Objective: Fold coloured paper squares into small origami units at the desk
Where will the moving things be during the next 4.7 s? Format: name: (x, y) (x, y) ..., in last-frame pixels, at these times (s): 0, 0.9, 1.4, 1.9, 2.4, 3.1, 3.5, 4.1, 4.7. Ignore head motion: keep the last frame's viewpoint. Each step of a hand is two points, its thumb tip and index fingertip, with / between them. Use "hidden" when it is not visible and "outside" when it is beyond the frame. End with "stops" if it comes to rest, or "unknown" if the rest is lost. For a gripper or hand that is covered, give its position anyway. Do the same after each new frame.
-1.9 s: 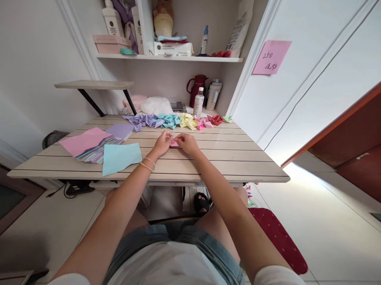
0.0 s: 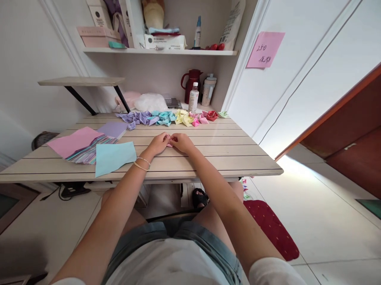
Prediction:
right hand: (170, 142)/(171, 143) (171, 132)/(172, 134) (171, 134)/(171, 135) (171, 138)/(170, 139) (171, 139)/(170, 140) (171, 138)/(169, 138) (171, 138)/(170, 138) (173, 142)/(171, 143) (172, 142)/(170, 142)

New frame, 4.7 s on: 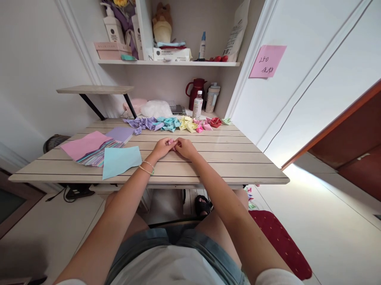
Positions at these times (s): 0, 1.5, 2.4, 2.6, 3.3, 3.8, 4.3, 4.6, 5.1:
left hand: (178, 144)/(172, 146) (177, 144)/(173, 146) (174, 143)/(170, 140) (173, 141)/(170, 141) (175, 143)/(172, 143) (173, 141)/(170, 140) stops

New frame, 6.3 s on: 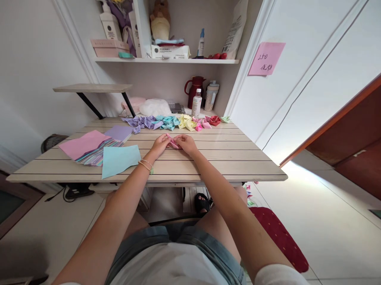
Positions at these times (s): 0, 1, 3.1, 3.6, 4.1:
pink paper square: (84, 143) (84, 143) hidden (168, 134) (175, 129)
right hand: (175, 141)/(175, 141) (177, 139)/(177, 140) (187, 139)/(184, 138) (171, 145)/(172, 130) (182, 133)/(182, 134)

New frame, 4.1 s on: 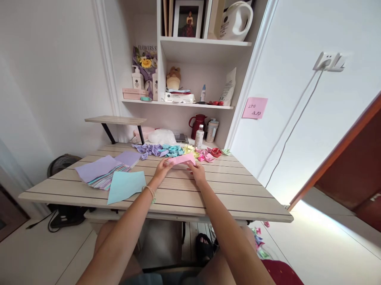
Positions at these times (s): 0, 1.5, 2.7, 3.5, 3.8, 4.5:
pink paper square: (182, 159) (174, 163) (179, 168) (173, 163) (173, 161) (178, 164)
left hand: (174, 163)/(171, 159) (172, 165)/(172, 166) (178, 172)/(176, 170) (175, 169)/(167, 160) (175, 166)/(173, 169) (175, 171)/(173, 161)
right hand: (188, 163)/(187, 164) (180, 177)/(176, 166) (179, 173)/(181, 170) (180, 171)/(182, 167) (179, 172)/(180, 168) (186, 162)/(183, 164)

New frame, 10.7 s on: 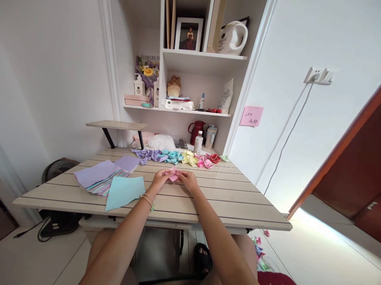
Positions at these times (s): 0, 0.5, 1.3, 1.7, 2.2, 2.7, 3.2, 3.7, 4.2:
left hand: (174, 173)/(172, 172) (179, 183)/(178, 172) (172, 172)/(171, 174) (172, 172)/(170, 173) (174, 174)/(173, 173) (176, 180)/(174, 172) (173, 172)/(171, 172) (174, 173)/(173, 175) (169, 169)/(170, 173)

